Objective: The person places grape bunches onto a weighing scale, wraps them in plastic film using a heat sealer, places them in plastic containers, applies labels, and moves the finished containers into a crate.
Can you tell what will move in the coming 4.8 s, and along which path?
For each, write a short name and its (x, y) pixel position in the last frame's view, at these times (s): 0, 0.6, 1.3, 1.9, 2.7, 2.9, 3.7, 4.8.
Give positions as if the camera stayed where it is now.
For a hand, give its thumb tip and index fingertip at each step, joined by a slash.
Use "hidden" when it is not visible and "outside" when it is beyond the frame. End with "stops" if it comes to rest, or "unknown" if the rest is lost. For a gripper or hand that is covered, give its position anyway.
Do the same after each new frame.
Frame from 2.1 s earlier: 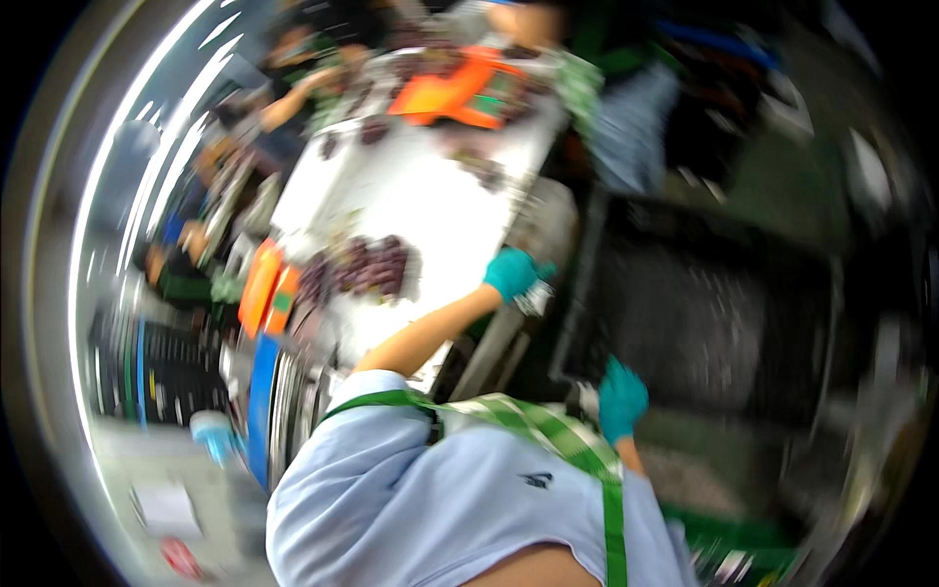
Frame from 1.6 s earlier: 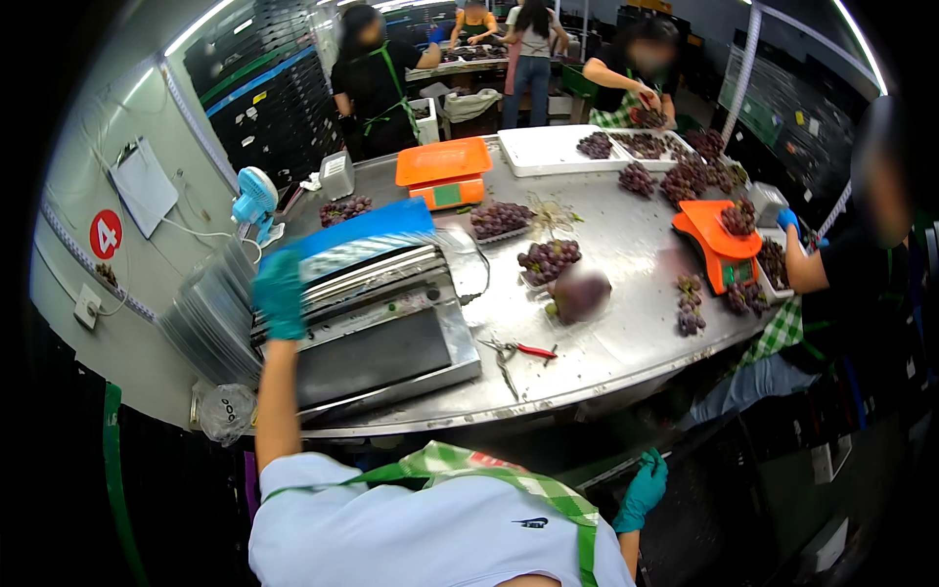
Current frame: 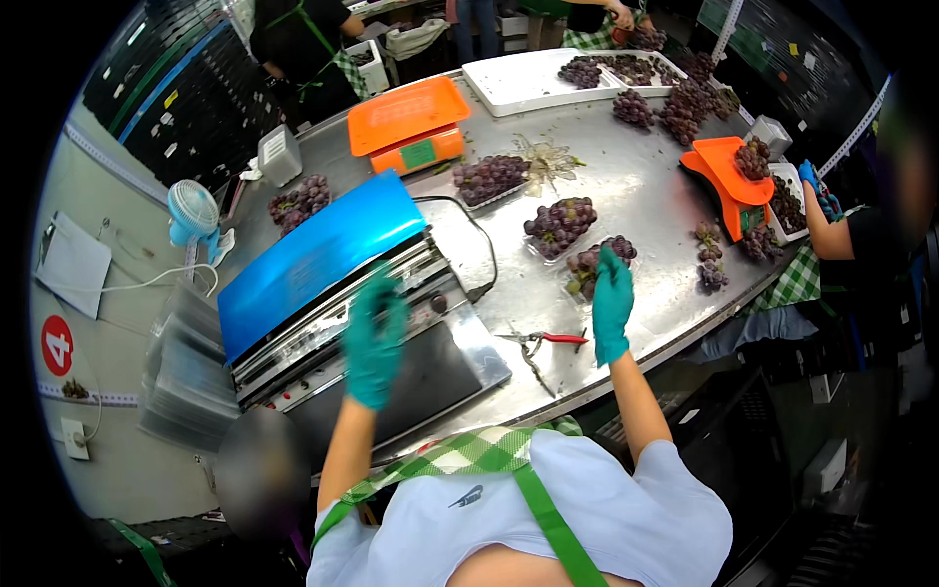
tray of purple grapes: (597, 267) (601, 273) (555, 246) (316, 249) (321, 252) (325, 248) (317, 253) (317, 253)
sheet of clear plastic film: hidden hidden hidden hidden hidden hidden (349, 315) (284, 224)
left hand: (371, 314)/(358, 287) (572, 273)/(562, 290) (511, 256)/(490, 266) (278, 258)/(277, 269) (287, 263)/(288, 276) (284, 265)/(287, 283) (293, 345)/(284, 365) (219, 245)/(221, 234)
right hand: (604, 272)/(605, 257) (626, 244)/(622, 265) (594, 216)/(596, 235) (348, 199)/(368, 227) (348, 216)/(376, 236) (358, 213)/(380, 231) (416, 258)/(444, 259) (346, 157)/(345, 151)

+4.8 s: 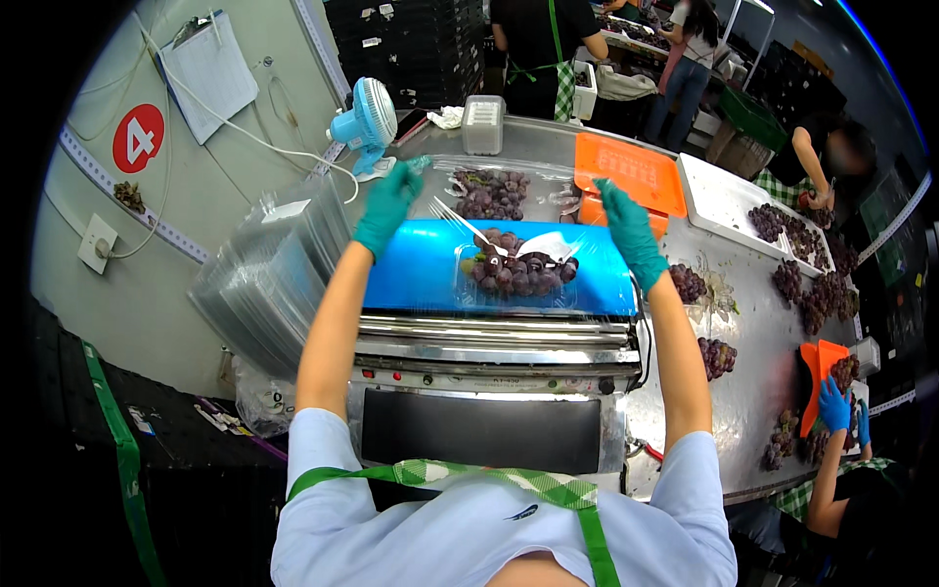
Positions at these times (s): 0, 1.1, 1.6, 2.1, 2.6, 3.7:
tray of purple grapes: (518, 269) (515, 274) (506, 365) (500, 421) (517, 440) (324, 458)
sheet of clear plastic film: (506, 220) (514, 275) (507, 361) (499, 414) (515, 429) (335, 446)
left hand: (415, 186)/(422, 176) (454, 258)/(466, 268) (430, 335)/(444, 346) (427, 388)/(458, 384) (443, 399)/(484, 393) (314, 459)/(300, 438)
right hand: (606, 203)/(604, 195) (570, 251)/(563, 262) (576, 319)/(568, 346) (569, 378)/(545, 372) (592, 409)/(548, 392) (244, 291)/(250, 285)

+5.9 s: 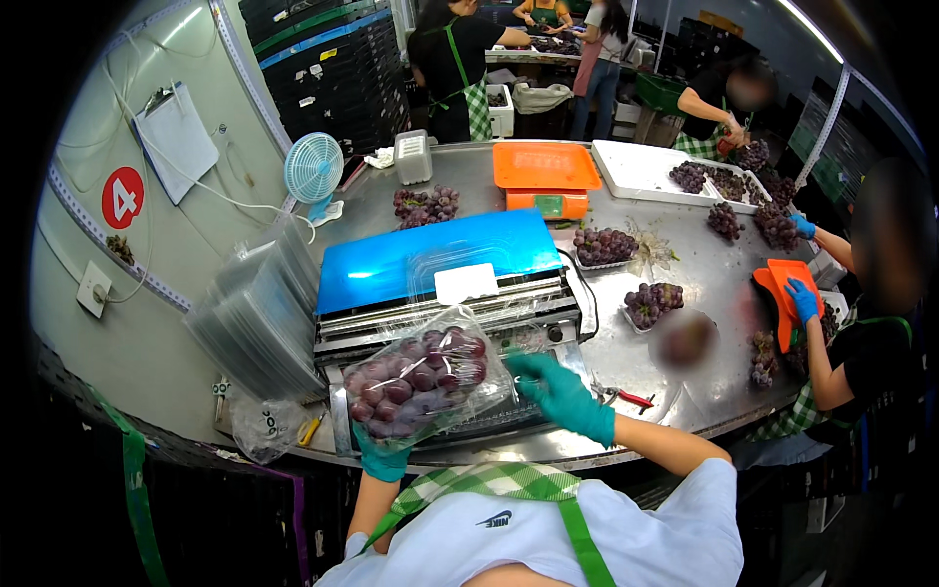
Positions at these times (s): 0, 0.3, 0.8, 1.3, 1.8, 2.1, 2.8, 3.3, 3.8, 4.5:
tray of purple grapes: (421, 382) (468, 370) (485, 375) (487, 378) (491, 370) (490, 374) (490, 373) (490, 373) (491, 383) (589, 414)
clear labeled clamshell container: (469, 323) (472, 324) (472, 324) (472, 324) (472, 324) (472, 324) (472, 330) (489, 372) (492, 377) (599, 420)
sheet of clear plastic film: (428, 377) (467, 368) (485, 376) (488, 379) (493, 372) (491, 376) (495, 377) hidden hidden hidden
left hand: (383, 372)/(398, 356) (394, 354)/(425, 358) (412, 369)/(416, 368) (415, 377)/(422, 373) (422, 376)/(426, 375) (432, 380)/(432, 378) (433, 395)/(426, 392) (426, 424)/(436, 429) (441, 442)/(449, 443) (509, 430)/(518, 432)
right hand: (524, 380)/(517, 363) (541, 306)/(513, 304) (536, 339)/(528, 338) (539, 341)/(537, 344) (544, 332)/(540, 331) (527, 338)/(539, 335) (515, 273)/(521, 258) (532, 341)/(523, 326) (561, 405)/(558, 407) (603, 479)/(595, 462)

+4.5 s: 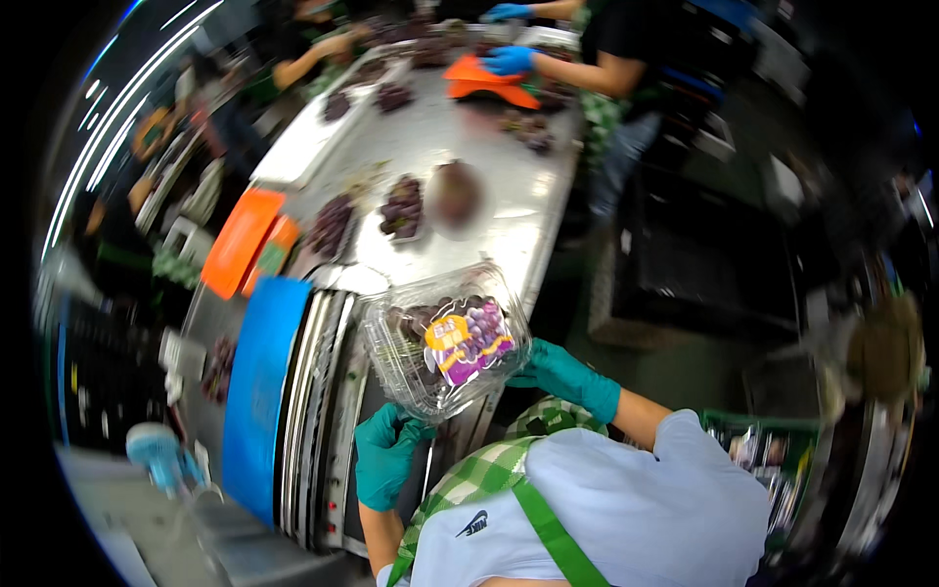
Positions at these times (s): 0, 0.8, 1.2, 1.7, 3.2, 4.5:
tray of purple grapes: (448, 339) (688, 237) (738, 255) (742, 277) hidden hidden
tray of red and green grapes: (456, 194) (456, 194) (456, 194) (456, 194) (461, 194) (248, 395)
clear labeled clamshell container: (446, 340) (685, 239) (736, 257) (741, 278) hidden hidden
left hand: (420, 427)/(424, 420) (637, 287)/(636, 286) (566, 278)/(563, 287) (566, 304)/(561, 310) (457, 200)/(451, 217) (233, 411)/(254, 420)
right hand: (530, 350)/(511, 348) (729, 271)/(701, 254) (749, 275)/(742, 265) (726, 283)/(717, 282) (468, 165)/(478, 185) (231, 336)/(256, 344)

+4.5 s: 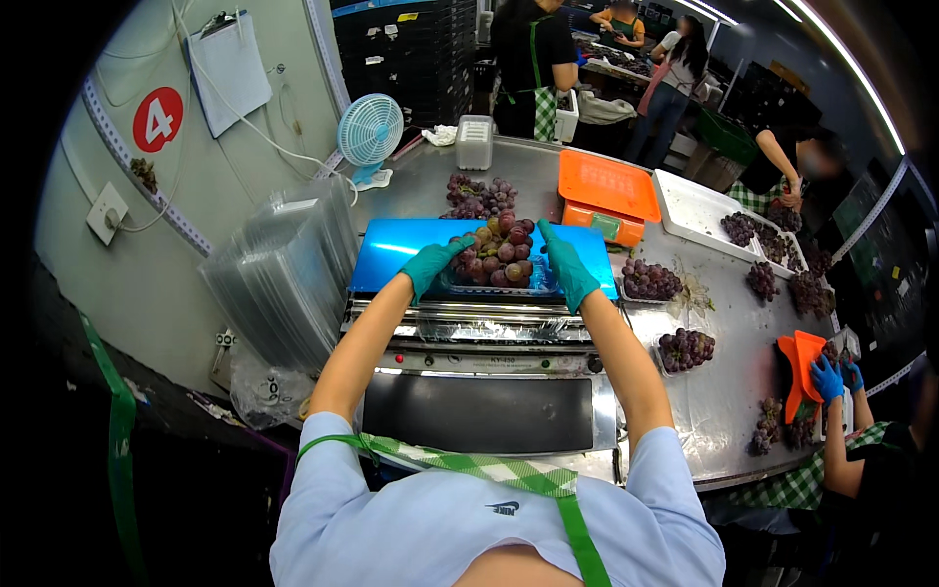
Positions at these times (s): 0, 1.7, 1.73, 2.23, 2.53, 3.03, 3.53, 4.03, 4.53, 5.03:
tray of red and green grapes: (496, 254) (498, 253) (498, 253) (498, 253) (502, 250) (499, 251) (502, 341) (525, 386) (463, 417) hidden
sheet of clear plastic film: hidden (494, 194) (494, 191) (503, 263) (500, 262) (493, 262) (493, 352) (507, 380) (462, 389) hidden
left hand: (473, 238)/(463, 258) (350, 167)/(364, 167) (373, 157)/(382, 156) (445, 269)/(449, 257) (442, 251)/(452, 257) (454, 244)/(467, 252) (421, 341)/(435, 341) (440, 369)/(472, 356) unknown
right hand: (544, 219)/(537, 244) (658, 208)/(649, 193) (637, 192)/(631, 175) (564, 262)/(569, 268) (552, 268)/(556, 264) (549, 240)/(547, 268) (556, 320)/(553, 325) (582, 340)/(544, 337) (525, 333)/(474, 336) (294, 272)/(286, 262)

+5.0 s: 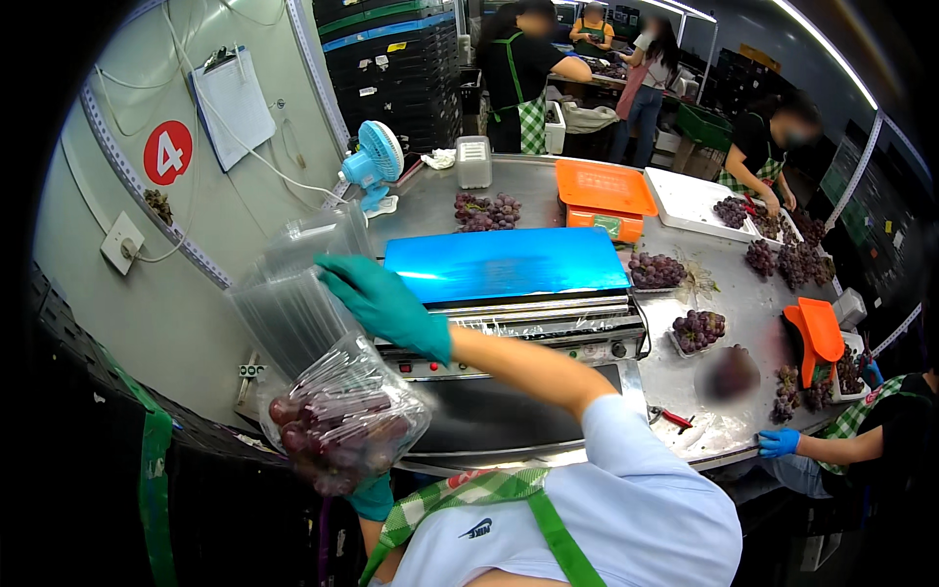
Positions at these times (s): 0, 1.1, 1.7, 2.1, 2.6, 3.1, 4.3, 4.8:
tray of red and green grapes: hidden hidden hidden hidden (476, 400) (526, 375) (530, 393) (541, 390)
clear labeled clamshell container: hidden (311, 248) (285, 226) (499, 300) (528, 339) (542, 334) (542, 334) (547, 339)
sheet of clear plastic film: hidden hidden hidden hidden (483, 394) (528, 374) (531, 391) (546, 387)
right hand: (335, 282)/(325, 274) (283, 282)/(297, 278) (300, 218)/(301, 221) (533, 349)/(540, 344) (584, 433)/(581, 422) (614, 329)/(581, 322) (569, 374)/(568, 359) (589, 309)/(595, 286)

